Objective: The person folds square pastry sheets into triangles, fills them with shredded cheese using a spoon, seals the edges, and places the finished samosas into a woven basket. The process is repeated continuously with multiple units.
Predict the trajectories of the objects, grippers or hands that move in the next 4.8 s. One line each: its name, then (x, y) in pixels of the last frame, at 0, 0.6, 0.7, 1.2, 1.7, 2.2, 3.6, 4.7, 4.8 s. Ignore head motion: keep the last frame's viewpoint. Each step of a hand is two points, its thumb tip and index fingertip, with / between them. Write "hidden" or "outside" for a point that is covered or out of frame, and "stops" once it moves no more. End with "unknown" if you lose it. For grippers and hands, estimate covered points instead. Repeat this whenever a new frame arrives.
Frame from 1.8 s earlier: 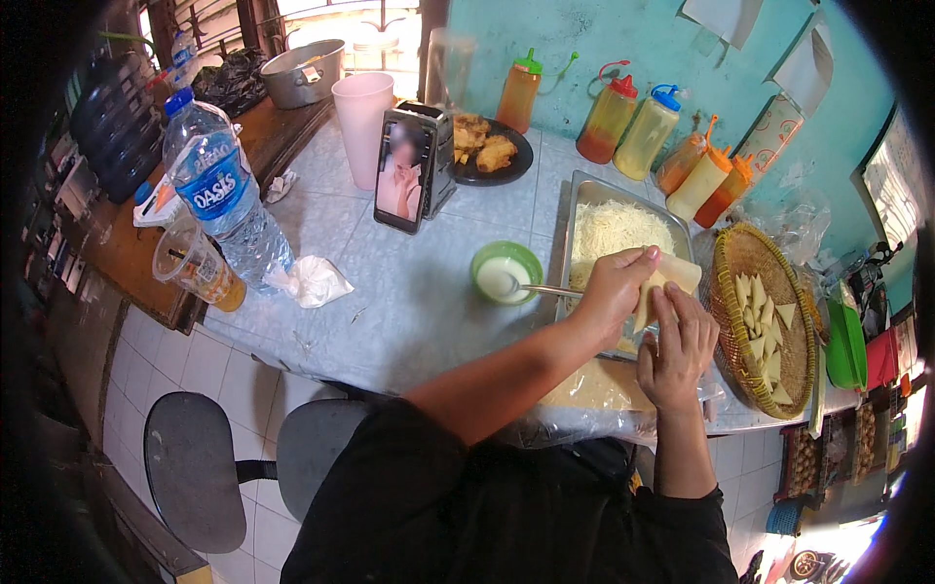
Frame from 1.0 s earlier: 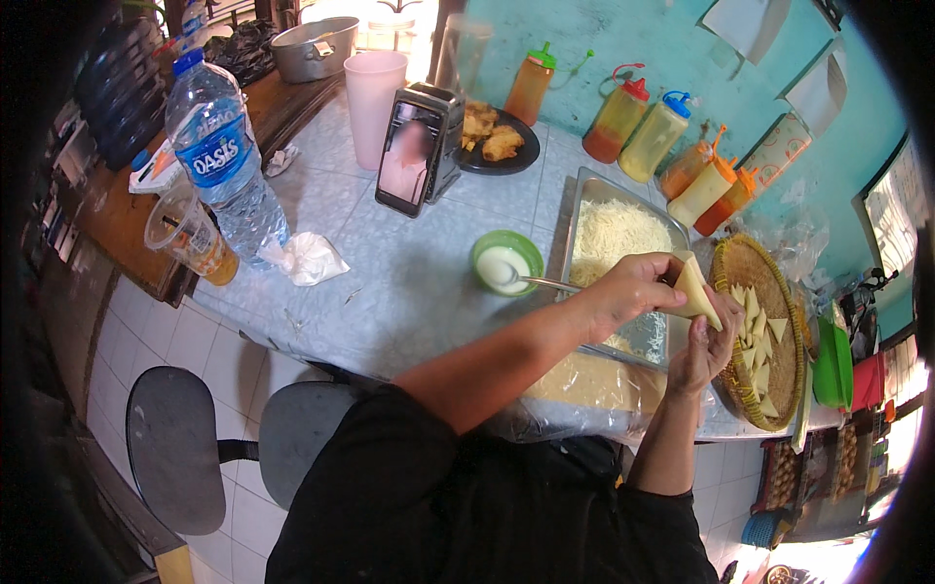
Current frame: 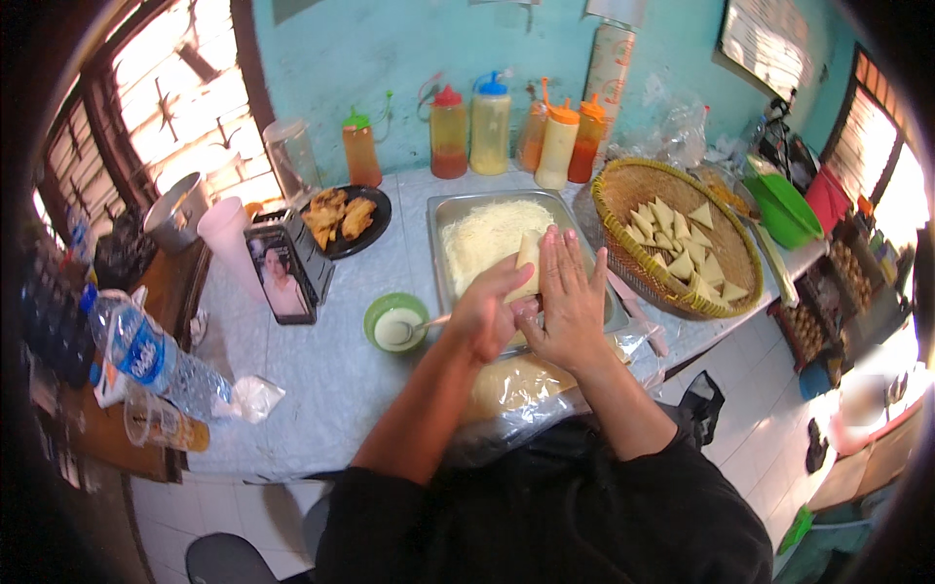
folded triangular samosa: (527, 266) (546, 283) (555, 285) (559, 309) (570, 293) (517, 306) (361, 316) (370, 320) (366, 312)
left hand: (527, 263)/(540, 244) (547, 288)/(556, 260) (554, 294)/(562, 266) (548, 294)/(566, 283) (530, 265)/(556, 267) (515, 319)/(518, 306) (347, 305)/(357, 305) (358, 313)/(364, 307) (357, 311)/(361, 300)
right hand: (516, 305)/(551, 237) (595, 293)/(557, 274) (595, 287)/(562, 268) (553, 321)/(549, 283) (564, 314)/(562, 266) (518, 330)/(505, 319) (448, 332)/(442, 322) (439, 332)/(443, 329) (450, 327)/(454, 323)

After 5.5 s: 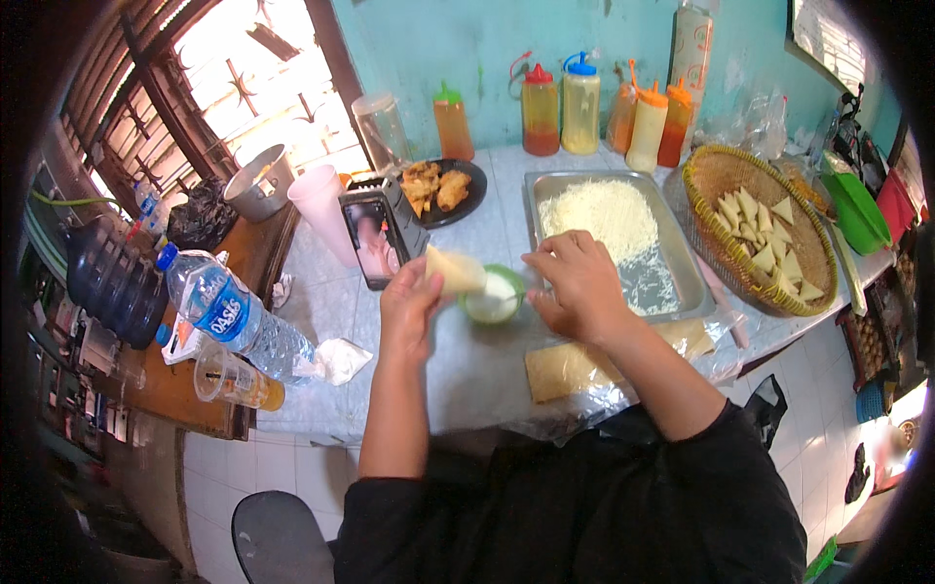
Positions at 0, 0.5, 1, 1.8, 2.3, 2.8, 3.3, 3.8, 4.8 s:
folded triangular samosa: (453, 272) (628, 325) (704, 329) (745, 360) (803, 294) (801, 292) (812, 293) stops
clear plastic sheet: (606, 380) (606, 380) (606, 380) (606, 380) (606, 380) (606, 380) (633, 365) (635, 392) (644, 393)
left hand: (443, 271)/(439, 254) (626, 336)/(592, 261) (712, 329)/(702, 303) (751, 351)/(750, 345) (759, 335)/(763, 338) (653, 298)/(660, 284) (648, 417)/(658, 394) (560, 386)/(554, 341) (541, 359)/(536, 345)
right hand: (542, 294)/(532, 265) (628, 361)/(619, 282) (708, 364)/(726, 305) (760, 389)/(769, 353) (810, 302)/(812, 282) (812, 275)/(815, 269) (700, 338)/(701, 324) (679, 310)/(684, 301) (680, 321)/(684, 313)

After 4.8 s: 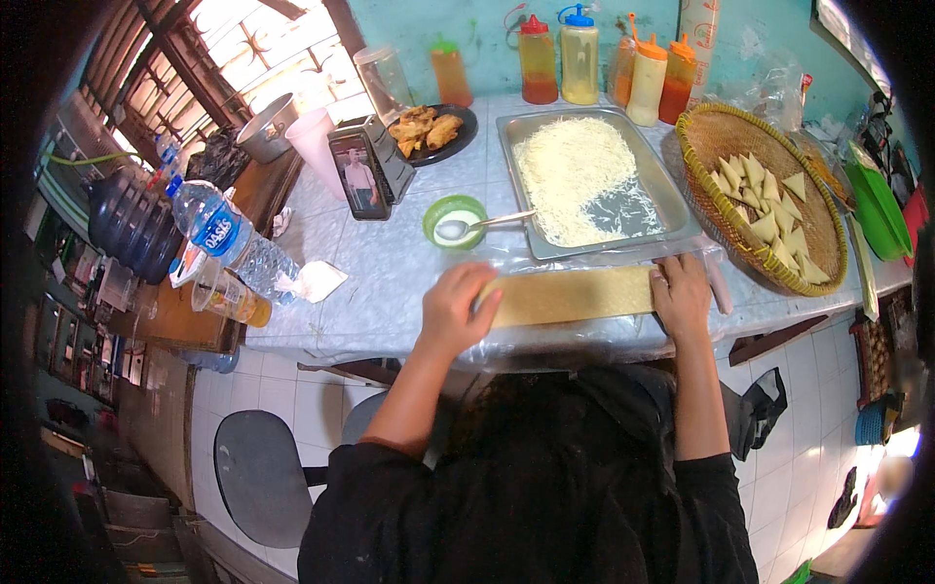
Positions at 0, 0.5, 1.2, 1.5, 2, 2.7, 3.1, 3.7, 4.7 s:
clear plastic sheet: (570, 321) (561, 328) (561, 328) (561, 328) (561, 328) (561, 328) (561, 328) (557, 303) (575, 301)
thin stack of pastry strips: (570, 295) (570, 295) (570, 295) (570, 295) (587, 293) (581, 289) (557, 256) (302, 324) (614, 299)
left hand: (496, 290)/(492, 274) (484, 282)/(481, 274) (473, 280)/(471, 259) (465, 276)/(469, 258) (471, 282)/(473, 265) (470, 280)/(472, 267) (530, 312)/(476, 236) (272, 343)/(282, 261) (587, 315)/(611, 223)
right hand: (657, 273)/(663, 266) (659, 272)/(664, 266) (659, 270)/(666, 264) (663, 264)/(667, 260) (686, 253)/(675, 253) (682, 271)/(669, 253) (616, 241)/(587, 202) (645, 278)/(638, 259) (713, 296)/(643, 279)

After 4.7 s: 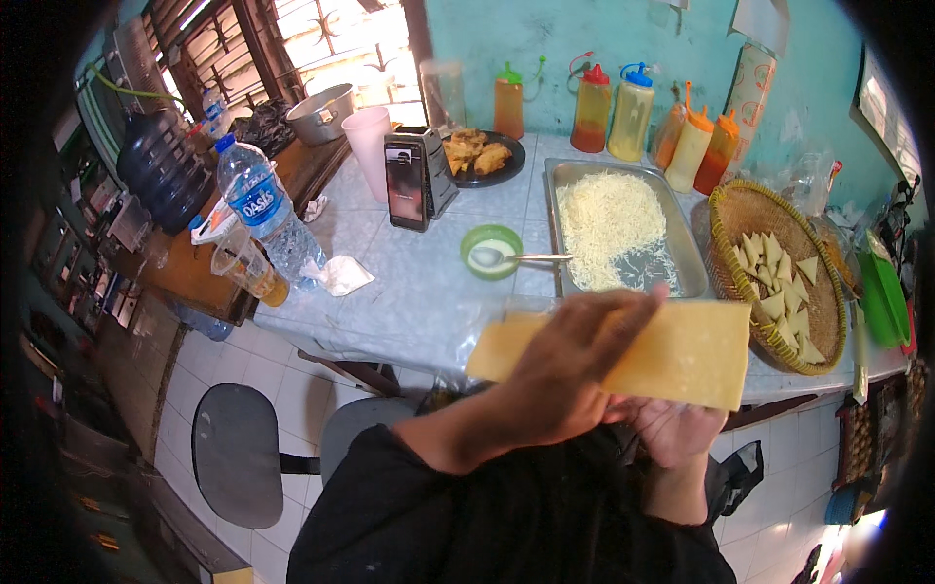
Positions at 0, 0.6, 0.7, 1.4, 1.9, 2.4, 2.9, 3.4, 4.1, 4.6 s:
thin stack of pastry strips: (643, 350) (723, 402) (738, 416) (746, 443) (736, 441) (728, 442) (735, 441) (725, 438) (727, 426) (732, 423)
left hand: (612, 361)/(655, 283) (688, 427)/(721, 372) (694, 462)/(738, 404) (701, 480)/(726, 428) (692, 480)/(721, 429) (698, 462)/(710, 433) (705, 446)/(709, 435) (699, 422)/(700, 423) (705, 427)/(700, 423) (701, 415)/(697, 418)
right hand: (721, 362)/(662, 337) (742, 421)/(742, 376) (751, 435)/(754, 388) (733, 447)/(741, 414) (726, 451)/(723, 436) (715, 450)/(711, 444) (715, 452)/(714, 448) (719, 449)/(716, 443) (724, 450)/(715, 446) (741, 447)/(727, 442)

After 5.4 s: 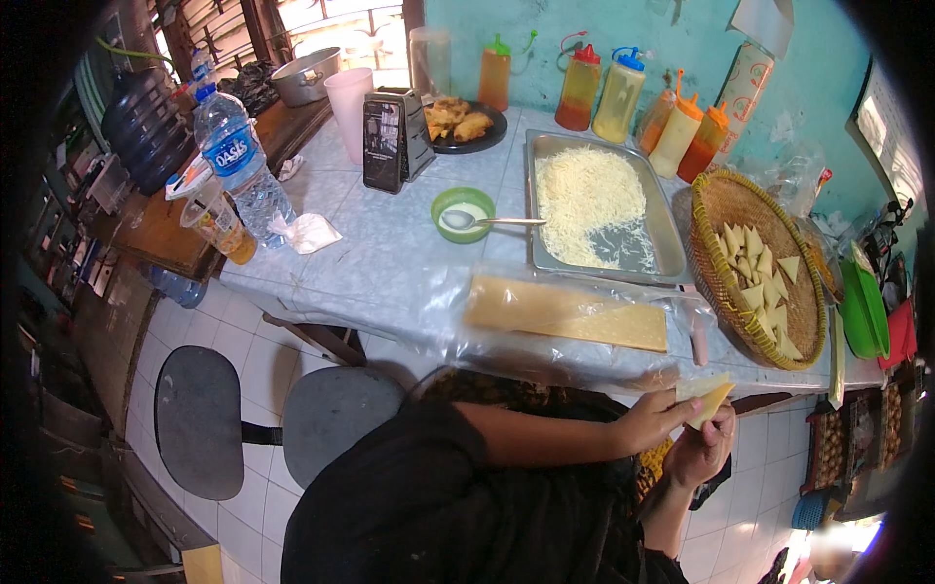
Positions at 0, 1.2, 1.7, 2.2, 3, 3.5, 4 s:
thin stack of pastry strips: (710, 404) (718, 425) (713, 428) (739, 444) (725, 477) (721, 457) (744, 440)
single translucent pastry strip: (697, 388) (713, 389) (684, 353) (701, 286) (745, 331) (761, 334) (733, 330)
left hand: (698, 407)/(711, 396) (707, 396)/(714, 399) (683, 305)/(696, 323) (691, 183)/(713, 200) (800, 270)/(794, 284) (761, 353)/(782, 325) (700, 489)/(743, 443)
right hand: (712, 426)/(707, 420) (716, 429)/(715, 420) (750, 459)/(749, 445) (783, 500)/(782, 478) (756, 508)/(754, 485) (745, 474)/(740, 457) (752, 478)/(742, 452)

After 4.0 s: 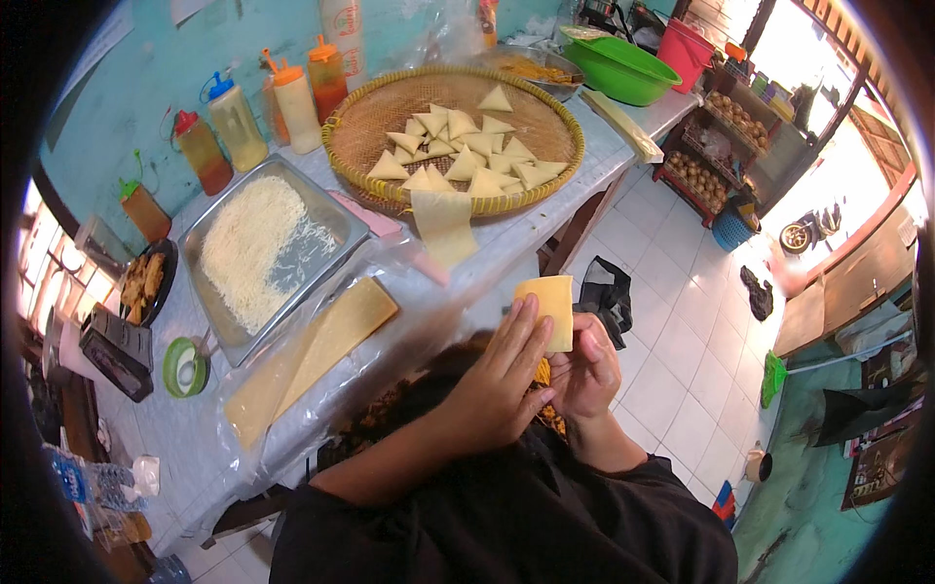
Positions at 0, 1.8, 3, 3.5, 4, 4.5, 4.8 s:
thin stack of pastry strips: (546, 312) (451, 376) (460, 366) (453, 356) (430, 354) (423, 360) (409, 349)
single translucent pastry strip: hidden hidden hidden (488, 340) (469, 366) (495, 322) (541, 301)
left hand: (548, 392)/(544, 320) (432, 389)/(450, 361) (466, 390)/(451, 359) (438, 384)/(446, 351) (411, 384)/(419, 350) (386, 392)/(397, 355) (341, 376)/(347, 335)
right hand: (596, 334)/(557, 322) (459, 413)/(467, 384) (479, 394)/(481, 381) (526, 331)/(515, 332) (484, 386)/(439, 339) (524, 297)/(493, 294) (595, 273)/(561, 260)

